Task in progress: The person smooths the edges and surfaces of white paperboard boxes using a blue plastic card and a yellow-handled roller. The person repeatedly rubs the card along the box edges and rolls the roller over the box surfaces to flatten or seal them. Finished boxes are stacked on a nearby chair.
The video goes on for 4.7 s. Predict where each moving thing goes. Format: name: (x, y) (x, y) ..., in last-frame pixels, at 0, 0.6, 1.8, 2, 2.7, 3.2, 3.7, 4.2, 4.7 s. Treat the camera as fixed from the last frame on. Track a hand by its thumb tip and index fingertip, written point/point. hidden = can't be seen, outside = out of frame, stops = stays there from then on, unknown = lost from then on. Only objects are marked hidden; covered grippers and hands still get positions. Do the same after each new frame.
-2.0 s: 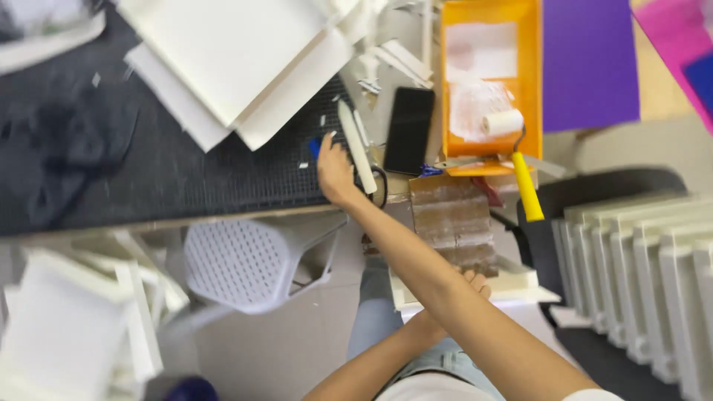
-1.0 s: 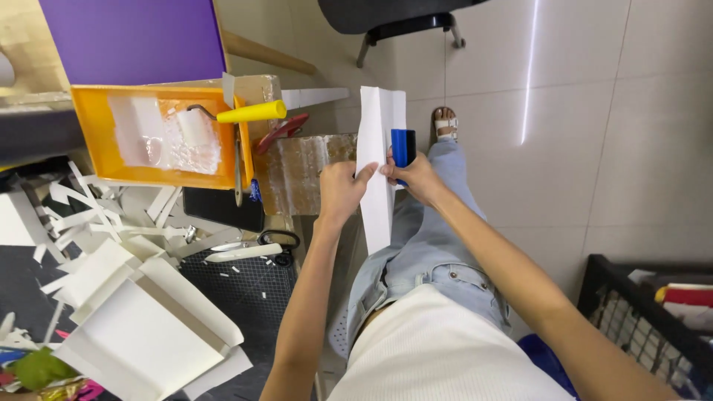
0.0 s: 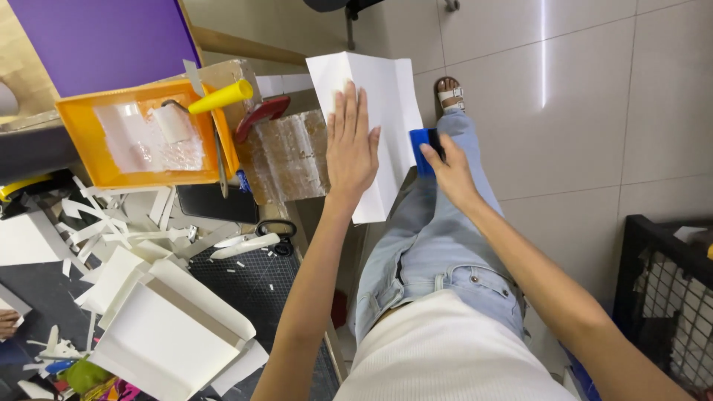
white paperboard box: (373, 131) (366, 131) (350, 131) (348, 138) (339, 97) (328, 105) (330, 112) (332, 126) (328, 102)
blue plastic scraper card: (424, 150) (383, 233) (347, 170) (333, 125) (334, 160) (334, 179) (337, 165) (321, 119) (332, 182)
left hand: (377, 126)/(365, 92) (353, 149)/(341, 115) (338, 158)/(327, 126) (365, 201)/(357, 174) (380, 180)/(333, 166) (376, 182)/(314, 180) (365, 185)/(313, 182) (363, 183)/(312, 196) (367, 176)/(321, 186)
right hand: (423, 144)/(425, 143) (387, 234)/(373, 223) (386, 156)/(348, 152) (364, 113)/(337, 101) (369, 139)/(339, 143) (370, 158)/(343, 159) (372, 142)/(344, 144) (347, 58)/(325, 97) (348, 135)/(338, 168)

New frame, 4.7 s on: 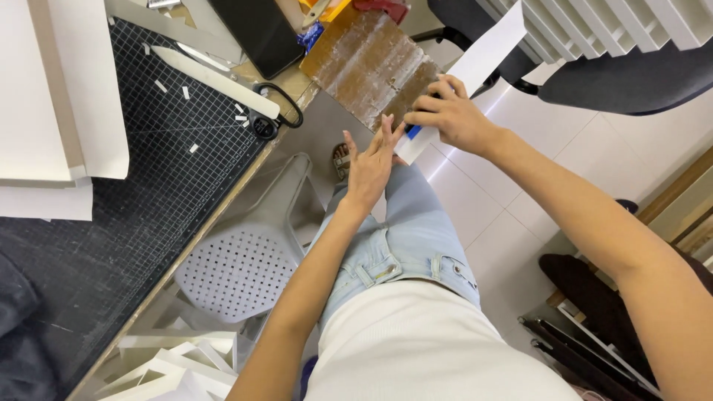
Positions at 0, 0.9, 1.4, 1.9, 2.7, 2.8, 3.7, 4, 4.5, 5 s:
white paperboard box: (466, 76) (455, 91) (459, 88) (454, 91) (452, 90) (456, 90) (418, 137) (408, 147) stops
blue plastic scraper card: (414, 129) (468, 92) (401, 158) (469, 85) (472, 75) (512, 56) (402, 166) (408, 171) (436, 124) (453, 98)
left hand: (402, 150)/(391, 120) (406, 162)/(385, 120) (402, 158)/(380, 119) (400, 154)/(379, 122) (403, 163)/(386, 118) (400, 158)/(388, 116) (463, 98)/(473, 83) (453, 108)/(467, 97) (447, 101)/(463, 99) (440, 87)/(466, 93)
right hand: (439, 110)/(409, 123) (470, 104)/(478, 77) (411, 163)/(404, 143) (477, 101)/(484, 69) (477, 89)/(478, 60) (507, 67)/(534, 41) (414, 160)/(425, 153) (399, 173)/(421, 155) (442, 136)/(442, 117) (465, 112)/(461, 91)

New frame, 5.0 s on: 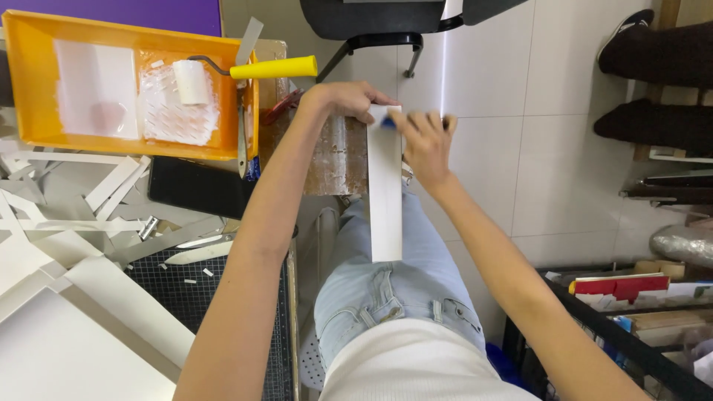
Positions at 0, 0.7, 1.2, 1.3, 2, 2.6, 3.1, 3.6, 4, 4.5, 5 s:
white paperboard box: (385, 184) (385, 181) (385, 181) (388, 183) (388, 169) (393, 174) (384, 176) (389, 179) (389, 181) (390, 178) (391, 176)
blue plastic scraper card: (390, 121) (383, 161) (424, 142) (393, 148) (385, 110) (374, 124) (393, 168) (408, 111) (409, 95) (380, 101) (383, 105)
left hand: (373, 121)/(397, 106) (372, 120)/(396, 104) (338, 132)/(344, 83) (399, 165)/(380, 141) (381, 123)/(376, 87) (369, 144)/(360, 107) (390, 180)/(388, 153) (392, 119)/(405, 88) (378, 106)/(414, 73) (368, 115)/(374, 77) (378, 122)/(377, 83)
right hand: (408, 123)/(391, 113) (401, 160)/(384, 154) (422, 151)/(434, 129) (401, 166)/(404, 145) (388, 168)/(395, 134) (390, 167)/(403, 126) (387, 169)/(398, 134) (392, 169)/(400, 135) (396, 168)/(404, 132) (393, 165)/(403, 130) (396, 177)/(404, 133)

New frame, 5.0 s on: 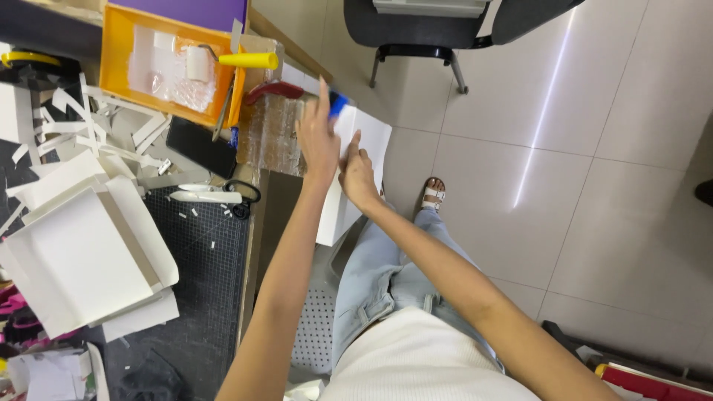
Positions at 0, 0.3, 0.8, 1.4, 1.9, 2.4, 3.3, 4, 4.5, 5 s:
white paperboard box: (345, 170) (344, 173) (353, 169) (344, 173) (334, 177) (322, 186) (343, 107) (343, 111) (352, 109) (348, 114)
blue plastic scraper card: (335, 104) (351, 98) (337, 111) (329, 136) (311, 189) (324, 146) (315, 186) (333, 151) (334, 170) (421, 83)
left hand: (335, 119)/(324, 82) (342, 109)/(346, 74) (341, 125)/(323, 94) (335, 150)/(313, 121) (318, 198)/(289, 175) (352, 220)/(310, 224) (361, 165)/(326, 167) (359, 168)/(325, 167) (367, 170)/(340, 161) (385, 191)/(394, 199)
right hand: (344, 171)/(360, 134) (343, 166)/(360, 135) (342, 168)/(361, 133) (341, 165)/(360, 136) (343, 154)/(351, 136) (323, 153)/(314, 127) (317, 191)/(304, 189) (331, 151)/(342, 145) (334, 114)/(334, 102) (414, 76)/(429, 57)

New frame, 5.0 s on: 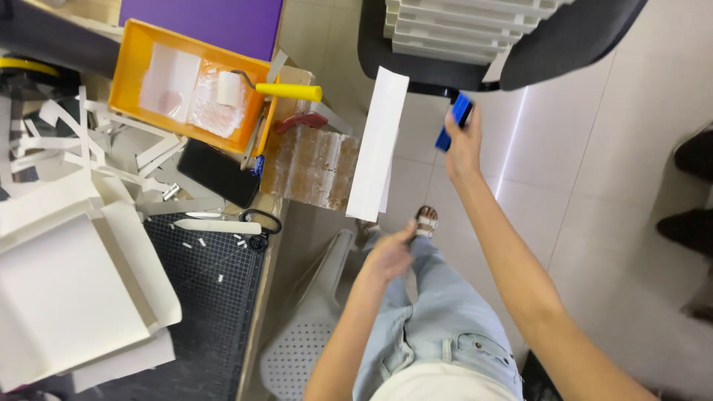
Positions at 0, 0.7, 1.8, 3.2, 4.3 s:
white paperboard box: (377, 145) (387, 141) (389, 131) (379, 151) (375, 176)
blue plastic scraper card: (453, 120) (402, 205) (415, 135) (422, 102) (397, 128)
left hand: (414, 223)/(420, 231) (393, 152)/(393, 121) (392, 149)/(391, 125) (385, 195)/(389, 161) (379, 217)/(381, 183)
right hand: (448, 113)/(462, 97) (394, 205)/(401, 206) (408, 134)/(421, 127) (422, 96)/(414, 94) (399, 122)/(393, 125)

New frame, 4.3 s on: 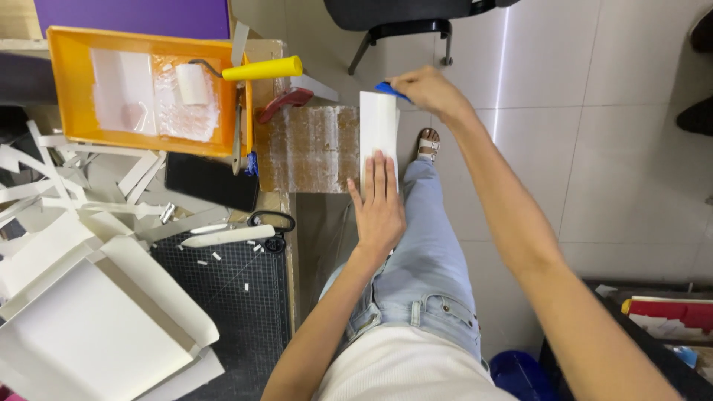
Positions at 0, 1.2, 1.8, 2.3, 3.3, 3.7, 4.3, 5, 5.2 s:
white paperboard box: (379, 150) (385, 154) (384, 141) (374, 105) (380, 99) (377, 95) (374, 110) (379, 181) (377, 178)
blue plastic scraper card: (392, 90) (399, 88) (392, 58) (390, 117) (382, 194) (376, 173) (376, 126) (377, 171) (375, 82)
left hand: (393, 195)/(389, 158) (406, 192)/(392, 156) (392, 189)/(366, 196) (394, 168)/(377, 177) (399, 164)/(381, 175) (400, 164)/(379, 173) (397, 171)/(380, 179) (398, 231)/(369, 232) (396, 239)/(366, 232)
right hand: (394, 83)/(387, 87) (404, 81)/(396, 64) (403, 62)/(384, 38) (403, 118)/(384, 107) (391, 193)/(375, 188) (385, 173)/(368, 167) (390, 128)/(372, 118) (390, 173)/(372, 172) (393, 81)/(367, 73)

